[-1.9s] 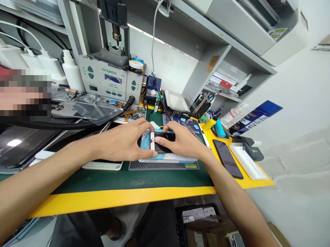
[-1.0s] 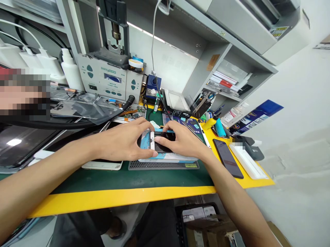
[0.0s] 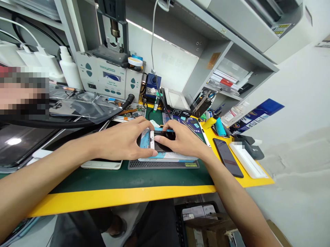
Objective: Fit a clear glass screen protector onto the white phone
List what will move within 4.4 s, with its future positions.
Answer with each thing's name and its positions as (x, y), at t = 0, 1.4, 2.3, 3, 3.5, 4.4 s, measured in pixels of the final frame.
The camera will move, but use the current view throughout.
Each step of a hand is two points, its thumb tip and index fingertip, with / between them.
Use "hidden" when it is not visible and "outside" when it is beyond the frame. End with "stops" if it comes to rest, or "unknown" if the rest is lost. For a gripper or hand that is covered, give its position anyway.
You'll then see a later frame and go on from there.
right hand: (156, 138)/(163, 134) (158, 137)/(163, 134) (171, 137)/(173, 134) (190, 142)/(186, 136) (199, 145)/(188, 133) (191, 135)/(185, 136)

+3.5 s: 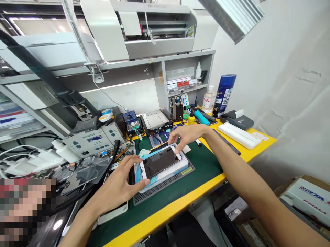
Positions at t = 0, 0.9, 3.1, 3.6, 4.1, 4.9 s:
white phone: (161, 161) (161, 161) (136, 157) (131, 154) (123, 150) (122, 148)
left hand: (146, 179)/(143, 162) (146, 180)/(143, 162) (132, 157)/(133, 154) (123, 157)/(123, 152) (110, 155)/(112, 148) (104, 153)/(103, 151)
right hand: (178, 154)/(170, 146) (168, 150)/(169, 151) unknown

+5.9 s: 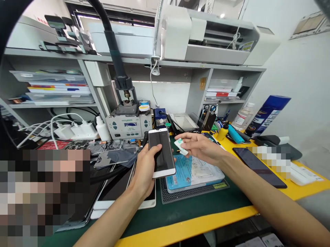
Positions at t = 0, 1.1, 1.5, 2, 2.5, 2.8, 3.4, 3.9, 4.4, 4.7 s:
white phone: (161, 152) (156, 149) (155, 149) (160, 152) (168, 156) (172, 158) (174, 161) (173, 160) (159, 150) (161, 152)
small green and white wipe packet: (181, 146) (172, 161) (171, 165) (172, 157) (177, 143) (181, 136) (181, 139) (188, 132) (173, 166) (172, 160)
left hand: (162, 145)/(162, 142) (159, 143)/(157, 141) (158, 142)/(156, 140) (163, 144)/(160, 143) (172, 147)/(169, 144) (177, 150)/(174, 145) (181, 151)/(177, 146) (176, 150)/(175, 148) (159, 144)/(163, 144) (160, 146)/(162, 143)
right hand: (181, 145)/(176, 140) (172, 159)/(166, 159) (169, 165)/(161, 166) (170, 157)/(174, 154) (177, 142)/(180, 144) (182, 135)/(184, 137) (183, 138)/(187, 140) (188, 131)/(192, 133) (173, 169)/(177, 163) (171, 162)/(177, 159)

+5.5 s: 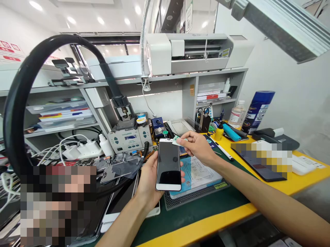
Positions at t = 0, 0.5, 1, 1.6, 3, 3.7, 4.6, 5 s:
white phone: (169, 164) (171, 167) (175, 171) (178, 176) (167, 162) (157, 158) (164, 162) (168, 165)
small green and white wipe packet: (177, 141) (179, 139) (177, 141) (175, 145) (164, 180) (165, 172) (171, 151) (176, 142)
left hand: (160, 152)/(172, 151) (164, 153)/(181, 157) (170, 156)/(186, 161) (168, 154)/(185, 158) (152, 150)/(170, 152) (147, 150)/(162, 149) (156, 149)/(170, 148) (160, 150)/(177, 153)
right hand: (176, 140)/(182, 142) (178, 138)/(184, 140) (177, 141)/(182, 143) (175, 144)/(184, 147) (163, 189)/(172, 174) (167, 178)/(174, 169) (171, 154)/(181, 151) (177, 141)/(183, 144)

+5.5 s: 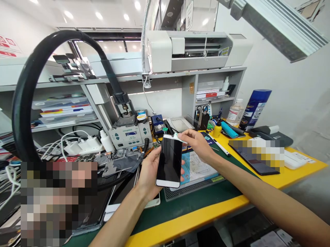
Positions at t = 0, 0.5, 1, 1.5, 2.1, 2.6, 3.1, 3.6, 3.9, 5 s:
white phone: (170, 161) (174, 163) (176, 166) (175, 164) (169, 158) (162, 155) (156, 153) (151, 150) (152, 151) (166, 158)
small green and white wipe packet: (177, 137) (176, 138) (175, 139) (174, 143) (163, 161) (159, 172) (159, 167) (164, 159) (165, 161) (174, 142)
left hand: (164, 147)/(181, 151) (170, 150)/(183, 152) (173, 152)/(187, 163) (167, 148)/(182, 153) (157, 145)/(172, 143) (149, 146)/(166, 144) (144, 145)/(161, 142) (139, 144)/(157, 141) (145, 144)/(159, 141) (159, 144)/(173, 144)
right hand: (178, 133)/(181, 139) (177, 135)/(180, 140) (177, 137)/(180, 137) (172, 147)/(178, 132) (162, 166)/(172, 133) (158, 180)/(164, 142) (160, 174)/(165, 142) (163, 165)/(166, 142) (163, 165)/(164, 145) (172, 142)/(173, 141)

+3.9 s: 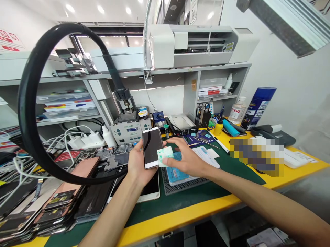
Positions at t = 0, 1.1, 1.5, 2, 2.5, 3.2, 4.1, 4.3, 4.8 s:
white phone: (153, 147) (166, 154) (170, 157) (173, 160) (175, 163) (175, 164) (172, 157) (170, 156) (166, 153)
small green and white wipe packet: (165, 156) (175, 139) (180, 133) (176, 135) (175, 137) (176, 137) (164, 155) (163, 158) (162, 163)
left hand: (146, 139)/(159, 137) (160, 140)/(174, 140) (163, 141)/(178, 143) (167, 144)/(183, 150) (172, 146)/(188, 155) (168, 143)/(186, 150) (161, 141)/(179, 144) (159, 141)/(176, 143) (154, 140)/(171, 140)
right hand: (164, 161)/(165, 141) (173, 138)/(174, 138) (179, 130)/(178, 132) (178, 131)/(179, 131) (177, 132)/(178, 130) (173, 138)/(180, 126) (164, 160)/(169, 134) (163, 163)/(168, 134) (162, 169)/(165, 135)

